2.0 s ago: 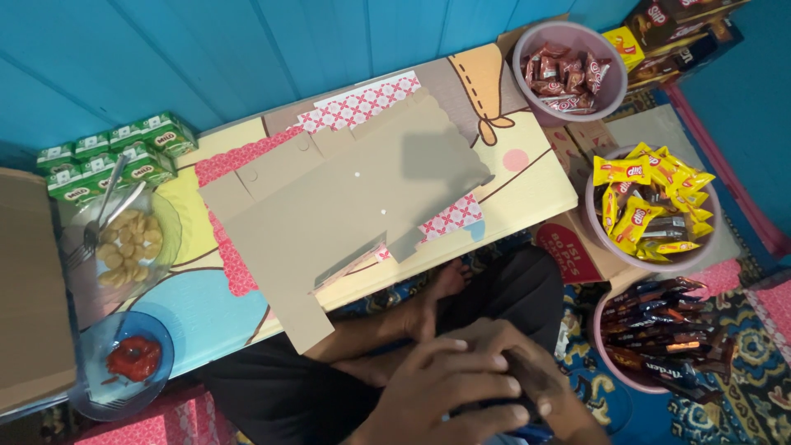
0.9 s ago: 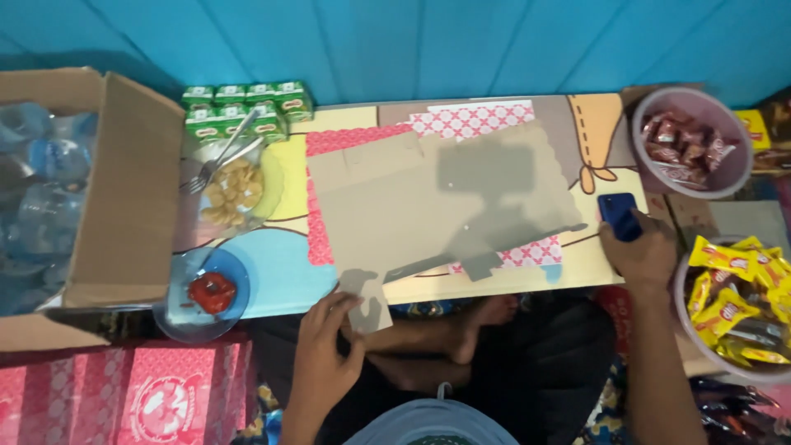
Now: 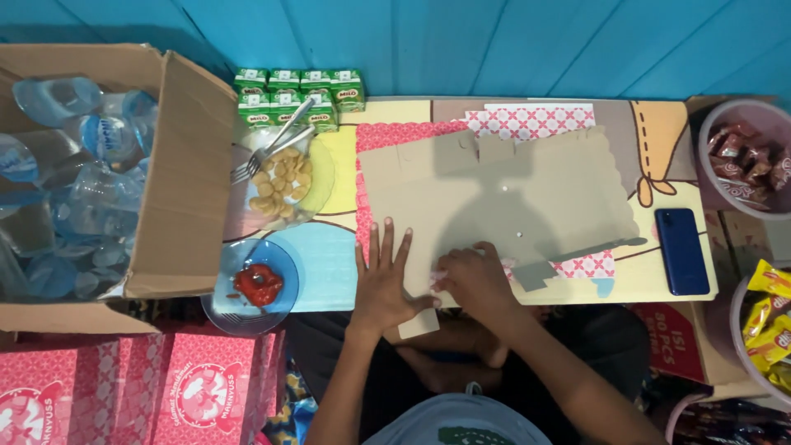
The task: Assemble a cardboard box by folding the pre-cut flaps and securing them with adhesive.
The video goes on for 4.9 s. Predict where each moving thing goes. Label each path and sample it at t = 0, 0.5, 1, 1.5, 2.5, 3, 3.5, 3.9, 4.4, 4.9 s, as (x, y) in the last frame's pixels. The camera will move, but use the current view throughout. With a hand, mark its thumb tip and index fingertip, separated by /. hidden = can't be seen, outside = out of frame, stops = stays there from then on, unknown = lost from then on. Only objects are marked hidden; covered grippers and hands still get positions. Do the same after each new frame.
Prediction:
left hand: (442, 304)/(411, 231) (443, 313)/(411, 230) (446, 312)/(411, 230) (448, 312)/(411, 231) (450, 307)/(412, 228) (449, 307)/(412, 228) (447, 309)/(410, 229) (447, 307)/(411, 231) (464, 311)/(467, 303) (445, 268)/(446, 261)
right hand: (439, 285)/(443, 273) (434, 286)/(432, 264) (438, 292)/(442, 258) (449, 291)/(454, 257) (472, 279)/(476, 247) (482, 276)/(485, 245) (493, 270)/(494, 241) (498, 270)/(495, 242) (507, 297)/(505, 288) (495, 255)/(493, 249)

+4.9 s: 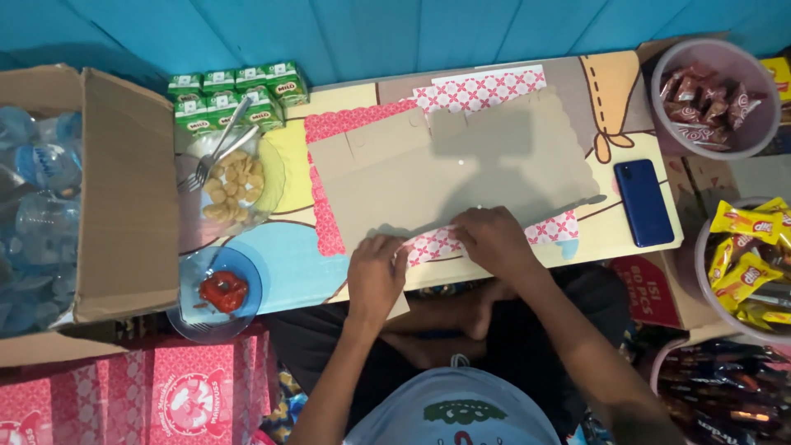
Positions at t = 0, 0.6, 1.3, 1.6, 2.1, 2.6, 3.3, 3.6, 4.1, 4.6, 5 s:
flat cardboard box blank with pink patterned back: (454, 188) (453, 187) (447, 184) (457, 194) (458, 190) (471, 216) (450, 210) (440, 206) stops
left hand: (405, 250)/(406, 244) (409, 249)/(407, 242) (406, 256)/(407, 240) (410, 309)/(424, 287) (412, 275)/(417, 264) (451, 327)/(465, 309) (507, 297)/(518, 271) (495, 236)/(495, 202) (482, 197)/(469, 190) stops
right hand: (456, 232)/(454, 226) (461, 235)/(464, 233) (457, 238)/(451, 226) (483, 278)/(471, 269) (465, 261)/(481, 229) (481, 307)/(520, 271) (533, 243)/(534, 195) (521, 218)/(525, 174) (470, 248)/(479, 215) (459, 224)/(481, 185) (458, 227)/(480, 190)

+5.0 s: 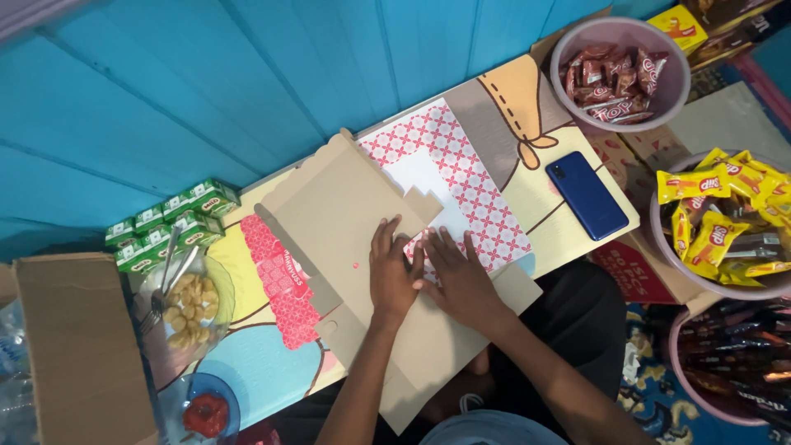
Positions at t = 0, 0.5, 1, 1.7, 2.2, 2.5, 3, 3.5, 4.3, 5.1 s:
right hand: (410, 284)/(422, 240) (413, 287)/(426, 242) (418, 291)/(431, 245) (423, 300)/(435, 252) (429, 308)/(441, 259) (434, 311)/(443, 261) (438, 311)/(447, 263) (440, 315)/(451, 265) (451, 327)/(459, 275) (454, 334)/(465, 282)

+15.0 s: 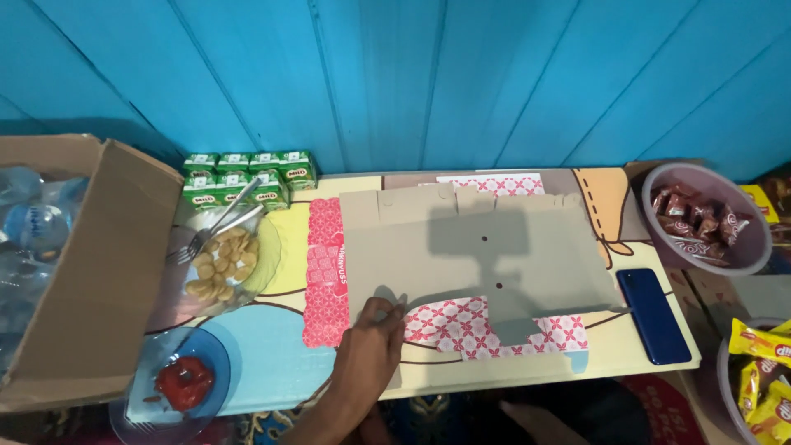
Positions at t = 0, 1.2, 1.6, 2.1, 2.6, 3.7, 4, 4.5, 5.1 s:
flat cardboard box blank with pink patterned back: (473, 261) (463, 265) (465, 265) (464, 264) (461, 264) (451, 279) (451, 277) (450, 271) (454, 270)
left hand: (401, 327)/(405, 308) (408, 320)/(388, 327) (408, 317)/(388, 326) (408, 317)/(388, 327) (406, 319)/(380, 333) (394, 337)/(360, 357) (399, 335)/(363, 355) (402, 330)/(371, 353) (401, 325)/(379, 350)
right hand: (501, 442)/(492, 394) (386, 398)/(407, 342) (402, 389)/(419, 337) (425, 377)/(440, 333) (458, 368)/(452, 377) (477, 328)/(469, 374) (465, 327)/(460, 377) (450, 328)/(449, 382) (445, 330)/(440, 385)

